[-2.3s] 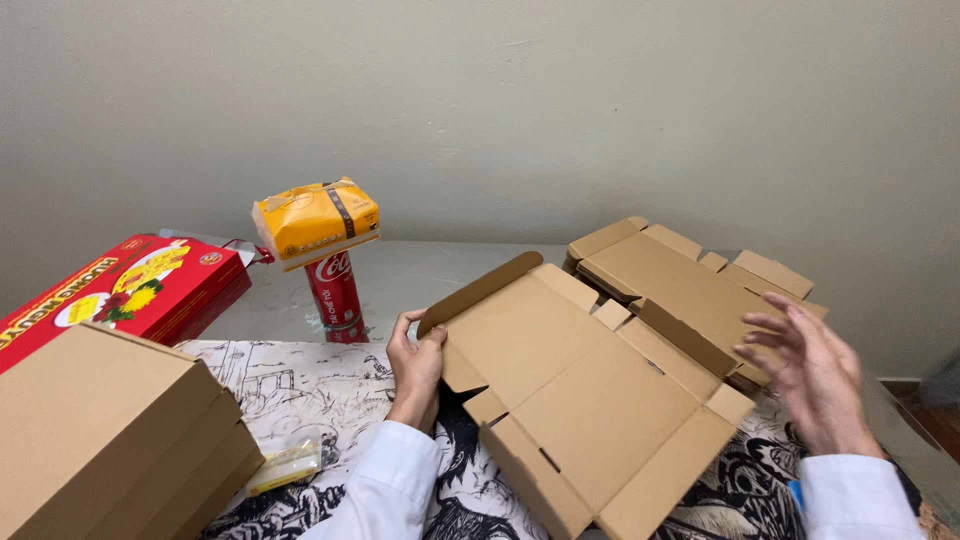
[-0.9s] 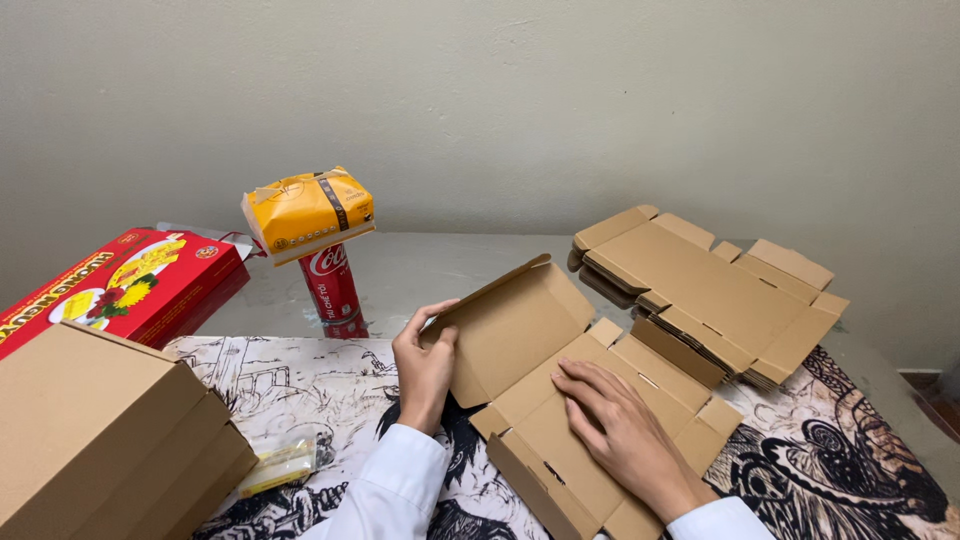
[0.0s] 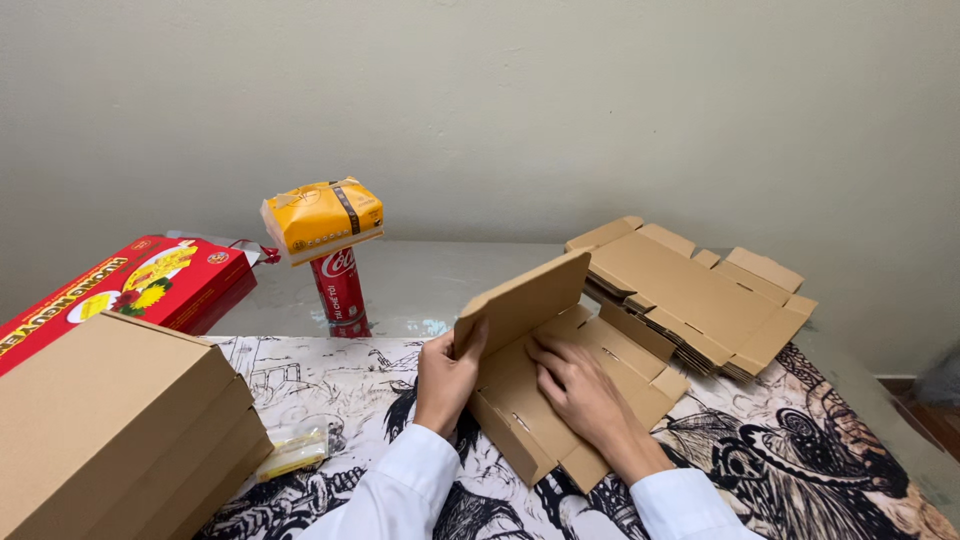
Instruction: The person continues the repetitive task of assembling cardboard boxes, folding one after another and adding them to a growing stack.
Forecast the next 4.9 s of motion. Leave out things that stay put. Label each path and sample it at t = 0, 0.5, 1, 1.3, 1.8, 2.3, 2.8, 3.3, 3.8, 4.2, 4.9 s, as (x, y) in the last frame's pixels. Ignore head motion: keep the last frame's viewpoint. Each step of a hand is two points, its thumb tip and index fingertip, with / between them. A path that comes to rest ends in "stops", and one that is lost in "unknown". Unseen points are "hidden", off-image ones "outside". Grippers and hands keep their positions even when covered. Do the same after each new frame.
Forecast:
brown cardboard mailer box: (555, 368) (531, 361) (549, 363) (555, 359) (514, 342) (504, 306) (525, 305) (522, 300) (513, 295) stops
left hand: (486, 329)/(477, 367) (444, 317)/(427, 368) (504, 340)/(489, 382) (515, 345)/(483, 391) (451, 332)/(438, 351) (467, 332)/(465, 352) (494, 343)/(498, 344) (486, 338)/(487, 336) (482, 337)/(477, 330) (497, 348)/(505, 354) (489, 344)/(491, 343)
right hand: (539, 376)/(529, 357) (541, 374)/(535, 361) (546, 374)/(544, 365) (548, 374)/(546, 366) (570, 358)/(563, 341) (606, 336)/(626, 319) (587, 336)/(606, 298) (583, 340)/(603, 304) (586, 337)/(600, 305) (582, 341)/(602, 305) (570, 355)/(598, 307)

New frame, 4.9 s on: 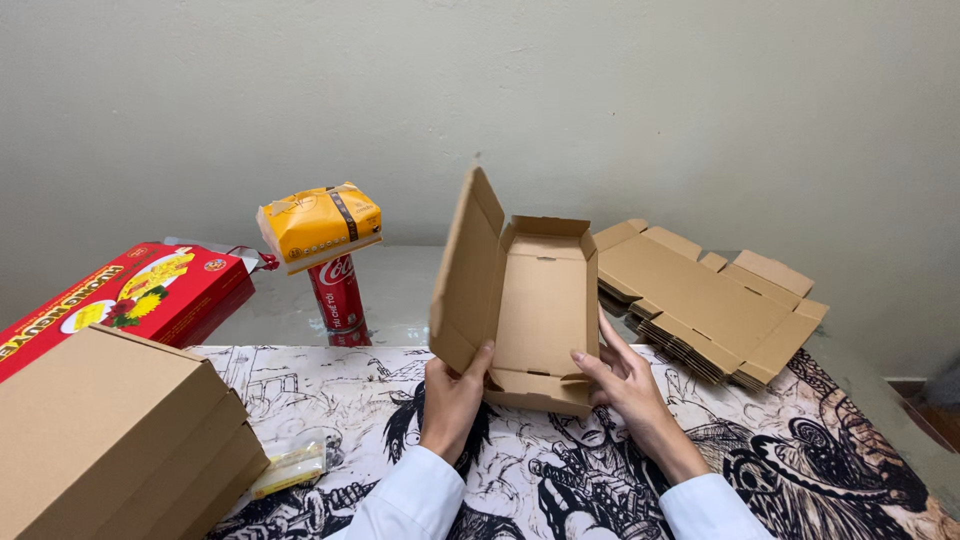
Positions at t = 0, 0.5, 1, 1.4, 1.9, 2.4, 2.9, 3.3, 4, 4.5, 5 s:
brown cardboard mailer box: (518, 300) (508, 301) (506, 300) (518, 292) (528, 280) (531, 276) (523, 293) (516, 300) (510, 296) (503, 302) (501, 297)
left hand: (492, 353)/(493, 353) (488, 349)/(471, 345) (499, 353)/(463, 342) (507, 352)/(476, 337) (498, 352)/(487, 339) (495, 349)/(486, 341) (519, 361)/(552, 399) (513, 370)/(525, 392) (506, 359)/(507, 365) (500, 379)/(497, 375) (509, 384)/(508, 394)
right hand: (575, 365)/(604, 314) (586, 365)/(607, 316) (592, 357)/(611, 320) (587, 361)/(611, 315) (579, 368)/(607, 311) (580, 357)/(605, 314) (552, 375)/(568, 341) (518, 403)/(556, 353) (523, 391)/(540, 345) (515, 406)/(535, 354) (516, 404)/(535, 358)

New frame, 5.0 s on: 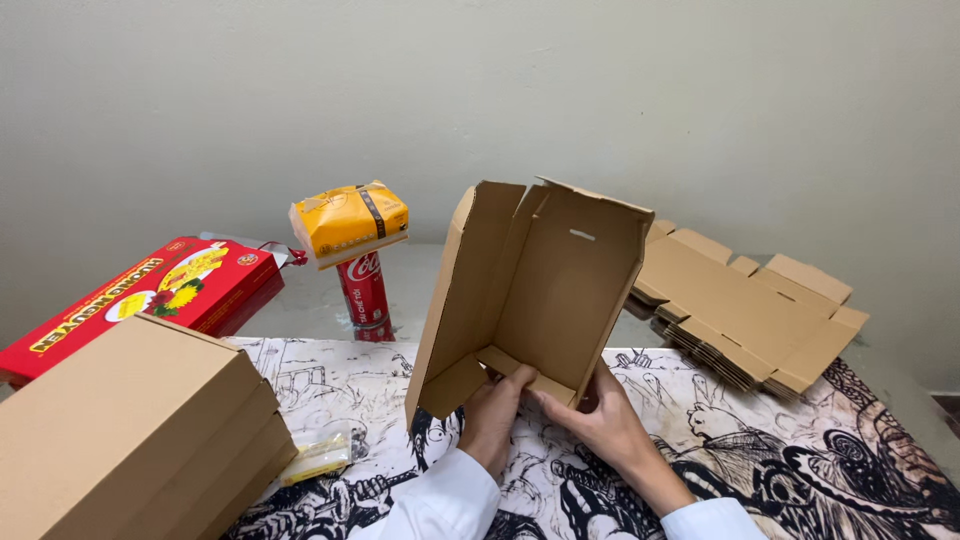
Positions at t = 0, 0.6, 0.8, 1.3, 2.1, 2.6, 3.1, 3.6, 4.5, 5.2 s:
brown cardboard mailer box: (525, 297) (499, 291) (526, 298) (530, 293) (554, 288) (585, 348) (611, 403) (633, 308) (627, 303) (605, 293)
left hand: (532, 384)/(531, 394) (519, 375)/(510, 377) (526, 380)/(522, 372) (521, 370)/(514, 370) (506, 339)/(495, 333) (493, 343)/(505, 341) (514, 354)/(523, 357) (517, 344)/(517, 319) (511, 400)/(561, 340) (568, 387)/(565, 368)
right hand: (539, 405)/(558, 359) (553, 411)/(552, 362) (552, 428)/(551, 377) (554, 407)/(554, 366) (633, 374)/(622, 347) (702, 364)/(688, 358) (684, 424)/(636, 395) (652, 367)/(646, 368) (632, 369)/(646, 344) (651, 353)/(633, 330)

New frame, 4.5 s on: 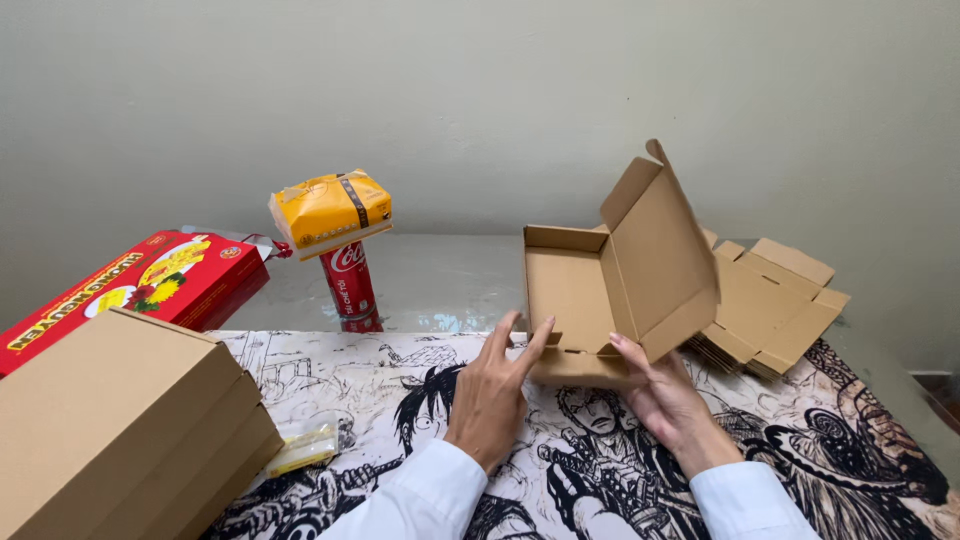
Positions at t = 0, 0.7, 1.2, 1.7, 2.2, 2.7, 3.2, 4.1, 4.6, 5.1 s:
brown cardboard mailer box: (612, 285) (589, 276) (619, 268) (681, 305) (623, 322) (619, 323) (601, 304) (557, 303) (584, 330) (588, 321)
left hand: (498, 383)/(546, 323) (553, 369)/(551, 350) (541, 348)/(505, 318) (575, 407)/(560, 344) (577, 411)/(562, 398) (577, 414)/(556, 410) (583, 404)/(569, 388) (597, 405)/(583, 394) (550, 371)/(521, 327) (516, 353)/(485, 306)
right hand: (617, 351)/(631, 326) (634, 333)/(618, 312) (626, 334)/(620, 327) (603, 354)/(611, 340) (573, 363)/(569, 365) (575, 371)/(579, 379) (585, 362)/(595, 357) (607, 338)/(597, 316) (647, 323)/(633, 328) (661, 325)/(642, 336)

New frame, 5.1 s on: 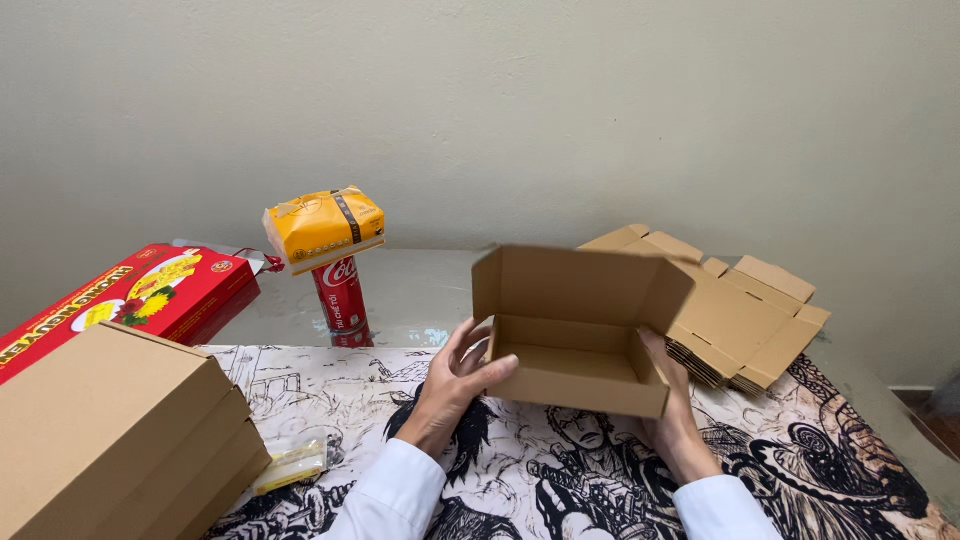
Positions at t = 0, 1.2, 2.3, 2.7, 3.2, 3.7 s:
brown cardboard mailer box: (578, 337) (557, 339) (552, 360) (553, 359) stops
left hand: (507, 370)/(477, 322) (507, 359)/(473, 329) (514, 361)/(438, 332) (521, 362)/(456, 327) (523, 357)/(476, 306) (519, 357)/(478, 309)
right hand: (648, 342)/(630, 353) (630, 363)/(614, 334) (655, 347)/(644, 332) (655, 339)/(631, 327) (653, 334)/(627, 319) (656, 327)/(629, 320)

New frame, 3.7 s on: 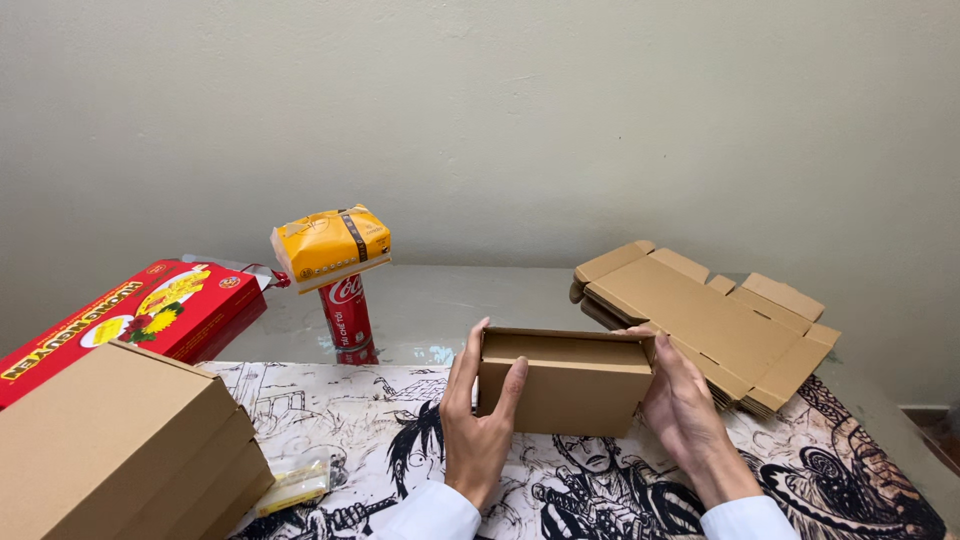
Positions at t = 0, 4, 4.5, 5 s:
brown cardboard mailer box: (564, 380) outside stops
flat cardboard box blank: (705, 318) (705, 318) (675, 329) (751, 340)

